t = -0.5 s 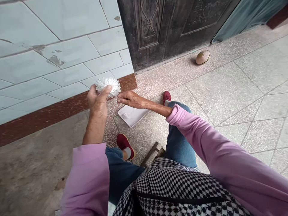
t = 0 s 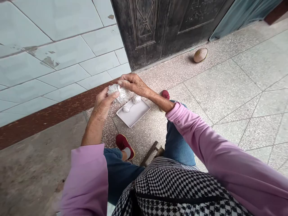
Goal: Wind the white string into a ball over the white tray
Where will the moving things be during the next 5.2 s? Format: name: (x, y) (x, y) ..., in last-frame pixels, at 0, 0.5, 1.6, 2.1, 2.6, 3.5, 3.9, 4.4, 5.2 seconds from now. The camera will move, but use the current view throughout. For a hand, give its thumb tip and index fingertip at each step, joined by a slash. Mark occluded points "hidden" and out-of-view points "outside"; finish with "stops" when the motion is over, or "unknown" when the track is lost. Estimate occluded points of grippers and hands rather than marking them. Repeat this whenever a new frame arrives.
large white string ball: (115, 89) (125, 91) (110, 91) (125, 99) (118, 89) (122, 95) (124, 97) (114, 89) (102, 87)
right hand: (112, 80)/(122, 88) (116, 77)/(126, 82) (108, 86)/(119, 94) (112, 85)/(126, 90) (115, 79)/(124, 86) (113, 82)/(125, 87) (112, 80)/(124, 86) (113, 79)/(122, 86) (111, 94)/(120, 100)

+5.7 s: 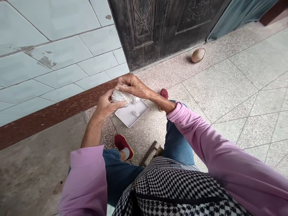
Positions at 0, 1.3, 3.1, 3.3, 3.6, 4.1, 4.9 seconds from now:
large white string ball: (122, 96) (107, 90) (110, 92) (115, 95) (122, 99) (120, 100) (105, 90)
left hand: (126, 100)/(120, 91) (116, 93)/(104, 84) (121, 94)/(108, 88) unknown
right hand: (105, 86)/(124, 88) (103, 83)/(117, 93) (105, 86)/(119, 91) (107, 80)/(124, 84) (108, 85)/(123, 85) (107, 85)/(122, 86) (104, 94)/(115, 100)

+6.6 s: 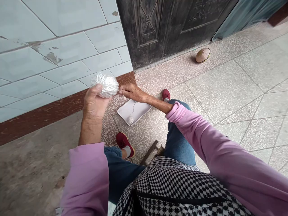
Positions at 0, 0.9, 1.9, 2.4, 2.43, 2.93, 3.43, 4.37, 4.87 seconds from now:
large white string ball: (106, 85) (124, 94) (105, 88) (118, 94) (118, 95) (122, 96) (122, 94) (110, 87) (110, 91)
left hand: (103, 85)/(97, 83) (128, 98)/(122, 88) (112, 85)/(99, 83) unknown
right hand: (115, 91)/(124, 96) (115, 78)/(126, 85) (111, 98)/(121, 102) (110, 81)/(125, 86) (110, 81)/(126, 85) (112, 79)/(126, 83) (111, 77)/(125, 84) (109, 87)/(120, 94) (96, 85)/(121, 91)

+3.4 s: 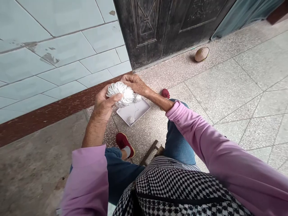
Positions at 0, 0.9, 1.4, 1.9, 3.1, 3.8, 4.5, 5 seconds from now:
large white string ball: (121, 94) (108, 88) (108, 92) (105, 95) (103, 92) (92, 95) (26, 133) hidden
left hand: (122, 94)/(117, 87) (116, 89)/(108, 84) (119, 98)/(109, 85) (114, 100)/(106, 89) (111, 92)/(102, 86) (102, 99)/(86, 93) (48, 133)/(16, 132) unknown
right hand: (110, 78)/(124, 84) (108, 88)/(119, 94) (94, 86)/(119, 91) (97, 83)/(121, 94) (90, 79)/(112, 81) (113, 73)/(126, 74) (147, 39)/(155, 47) (149, 69)/(147, 70)

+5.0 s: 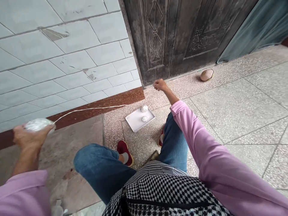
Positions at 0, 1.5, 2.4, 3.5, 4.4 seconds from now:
right hand: (155, 85)/(153, 85) (126, 101)/(127, 101) (126, 99)/(127, 99) (126, 98)/(126, 99) (129, 91)/(130, 92)

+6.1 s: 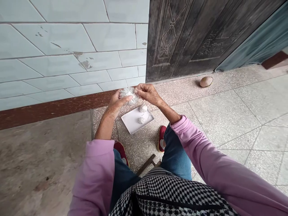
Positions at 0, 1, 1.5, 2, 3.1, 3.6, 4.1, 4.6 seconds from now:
large white string ball: (129, 96) (128, 94) (118, 90) (134, 100) (125, 91) (108, 90) (116, 90) (120, 93)
left hand: (133, 97)/(128, 90) (120, 92)/(127, 88) (125, 91)/(114, 85) (140, 101)/(134, 95) (123, 88)/(124, 89) (96, 87)/(115, 85) (112, 86)/(114, 85) (122, 93)/(118, 89)
right hand: (126, 89)/(138, 94) (129, 84)/(135, 91) (119, 109)/(129, 112) (133, 88)/(144, 93) (133, 85)/(143, 90) (148, 80)/(157, 85) (139, 88)/(139, 88) (127, 97)/(134, 94)

